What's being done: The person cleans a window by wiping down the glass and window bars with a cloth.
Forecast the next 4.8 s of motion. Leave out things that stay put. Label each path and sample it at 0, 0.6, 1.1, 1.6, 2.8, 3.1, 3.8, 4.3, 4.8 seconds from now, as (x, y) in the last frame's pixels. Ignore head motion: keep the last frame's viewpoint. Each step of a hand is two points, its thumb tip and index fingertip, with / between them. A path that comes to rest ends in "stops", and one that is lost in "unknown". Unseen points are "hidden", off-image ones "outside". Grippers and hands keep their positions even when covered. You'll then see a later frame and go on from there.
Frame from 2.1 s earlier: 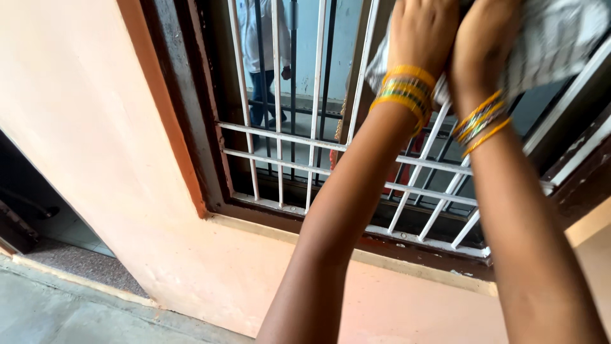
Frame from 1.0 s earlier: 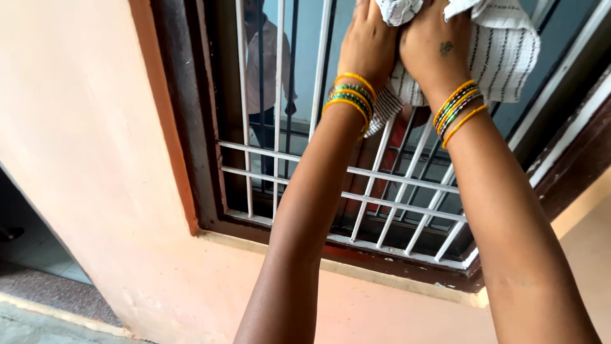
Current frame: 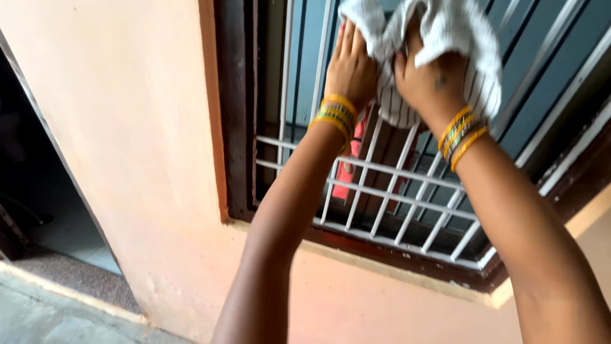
white striped cloth: (430, 40) (435, 31) (397, 117) (381, 53) (318, 71) (308, 111) (318, 143) (375, 161) (456, 202)
left hand: (373, 62)/(369, 34) (372, 37)/(368, 8) (359, 120)/(354, 96) (329, 75)/(325, 73) (305, 85)/(299, 58) (298, 122)/(284, 102) (303, 160)/(298, 159) (368, 180)/(364, 158) (440, 218)/(446, 197)
right hand: (398, 54)/(412, 20) (388, 37)/outside (369, 115)/(371, 101) (353, 69)/(359, 33) (308, 79)/(310, 70) (302, 128)/(303, 110) (322, 165)/(319, 152) (382, 179)/(380, 159) (467, 217)/(474, 195)

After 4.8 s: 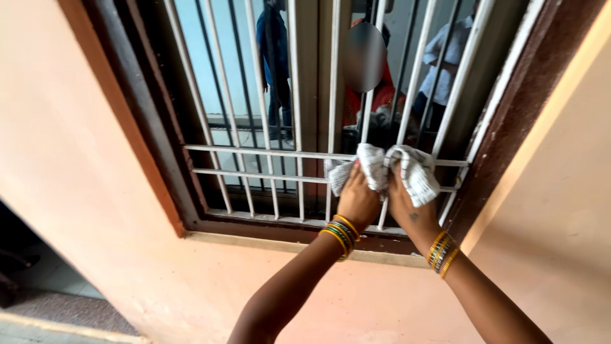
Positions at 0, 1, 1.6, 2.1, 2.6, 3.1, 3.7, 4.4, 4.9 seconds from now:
white striped cloth: (385, 169) (467, 175) (390, 186) (421, 180) (418, 181) (320, 176) (224, 150) (231, 153) (251, 166)
left hand: (377, 186)/(379, 165) (444, 199)/(444, 190) (365, 198)/(372, 182) (400, 196)/(403, 174) (390, 202)/(403, 178) (303, 191)/(288, 164) (230, 161)/(203, 151) (243, 175)/(220, 158) (269, 189)/(250, 168)
right hand: (394, 181)/(395, 159) (453, 200)/(466, 178) (410, 207)/(415, 203) (414, 192)/(440, 184) (428, 190)/(461, 178) (323, 187)/(338, 169) (231, 158)/(227, 148) (215, 150)/(215, 140) (236, 168)/(234, 158)

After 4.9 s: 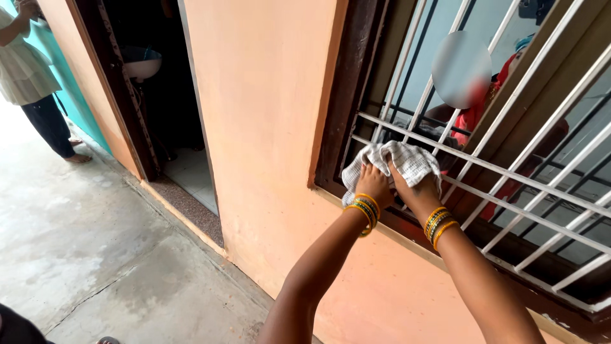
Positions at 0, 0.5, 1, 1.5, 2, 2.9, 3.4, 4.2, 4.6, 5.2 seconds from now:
white striped cloth: (393, 163) (423, 194) (435, 165) (441, 166) (469, 191) (574, 83) (527, 140) (494, 64) (462, 117) (403, 10)
left hand: (393, 191)/(382, 164) (415, 206)/(409, 195) (432, 155)/(432, 145) (431, 146)/(431, 146) (452, 172)/(446, 174) (554, 114)/(534, 70) (512, 170)/(499, 129) (449, 88)/(437, 54) (426, 124)/(419, 100) (390, 29)/(382, 6)
right hand: (391, 161)/(391, 152) (432, 195)/(439, 183) (448, 153)/(451, 148) (452, 148)/(458, 153) (492, 180)/(488, 175) (583, 89)/outside (525, 157)/(553, 143) (498, 66)/(529, 48) (465, 128)/(481, 117) (392, 16)/(403, 2)

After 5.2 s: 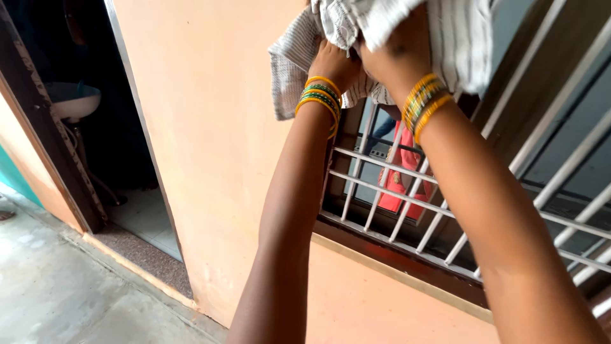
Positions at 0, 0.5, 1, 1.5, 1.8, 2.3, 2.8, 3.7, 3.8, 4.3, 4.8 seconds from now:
white striped cloth: (372, 33) (355, 73) (332, 149) (322, 186) (318, 199) (315, 202) (323, 213) (327, 226) (331, 228) (354, 238) (364, 215)
left hand: (359, 52)/(348, 28) (358, 98)/(348, 74) (335, 171)/(328, 150) (330, 209)/(321, 187) (325, 221)/(316, 197) (322, 225)/(315, 204) (320, 222)/(320, 202) (322, 235)/(324, 225) (326, 235)/(327, 219) (350, 247)/(347, 226) (365, 230)/(362, 221)
right hand: (363, 40)/(373, 26) (351, 90)/(360, 85) (328, 161)/(331, 154) (303, 193)/(306, 179) (303, 201)/(310, 193) (316, 214)/(328, 191) (320, 220)/(322, 198) (327, 230)/(329, 224) (336, 235)/(340, 229) (357, 242)/(360, 229) (370, 225)/(373, 214)

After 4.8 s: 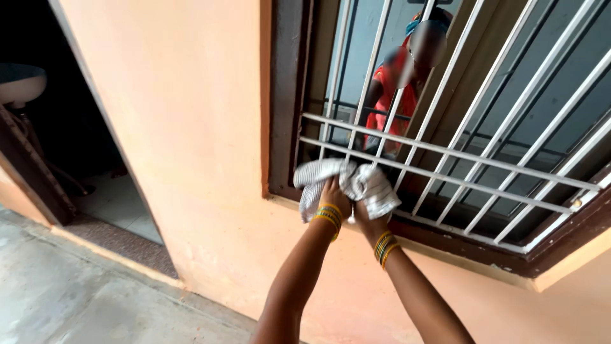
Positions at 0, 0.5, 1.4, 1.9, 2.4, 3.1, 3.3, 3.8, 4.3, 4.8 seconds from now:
white striped cloth: (346, 186) (340, 190) (390, 196) (392, 201) (387, 213) (446, 215) (437, 225) (432, 226) (476, 241) (519, 261)
left hand: (348, 201)/(345, 193) (347, 204)/(347, 193) (392, 214)/(390, 204) (387, 212)/(384, 208) (383, 223)/(378, 224) (438, 229)/(443, 211) (437, 235)/(444, 218) (425, 240)/(422, 236) (468, 256)/(469, 256) (508, 275)/(498, 270)
right hand: (352, 194)/(355, 183) (350, 202)/(352, 198) (400, 213)/(404, 193) (402, 213)/(401, 198) (402, 226)/(401, 210) (450, 236)/(450, 225) (440, 241)/(441, 229) (443, 240)/(448, 235) (494, 257)/(498, 246) (500, 276)/(515, 267)

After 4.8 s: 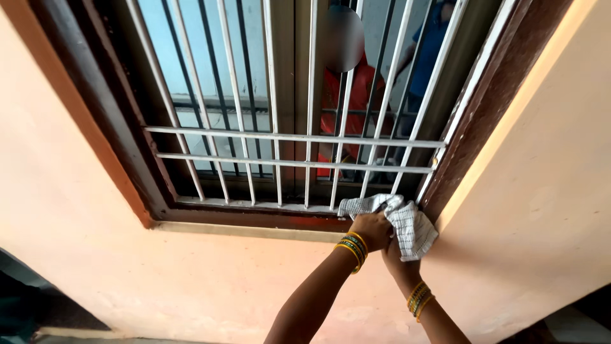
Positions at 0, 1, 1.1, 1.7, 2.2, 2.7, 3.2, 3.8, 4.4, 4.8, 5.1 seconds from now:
white striped cloth: (396, 217) (407, 206) (431, 191) (407, 211) (391, 222) (378, 229) (329, 238) (308, 222) (300, 214) (235, 213) (207, 215)
left hand: (391, 232)/(385, 229) (402, 220)/(405, 207) (414, 202)/(416, 193) (406, 219)/(406, 203) (388, 241)/(391, 229) (380, 250)/(380, 226) (328, 256)/(321, 230) (287, 232)/(285, 216) (290, 220)/(288, 202) (230, 214)/(222, 196) (203, 222)/(184, 204)
right hand: (381, 236)/(391, 224) (390, 231)/(402, 209) (402, 212)/(417, 191) (396, 220)/(415, 203) (377, 243)/(384, 233) (380, 239)/(394, 230) (326, 250)/(356, 228) (327, 230)/(338, 219) (308, 222)/(315, 206) (246, 209)/(249, 204) (218, 215)/(221, 214)

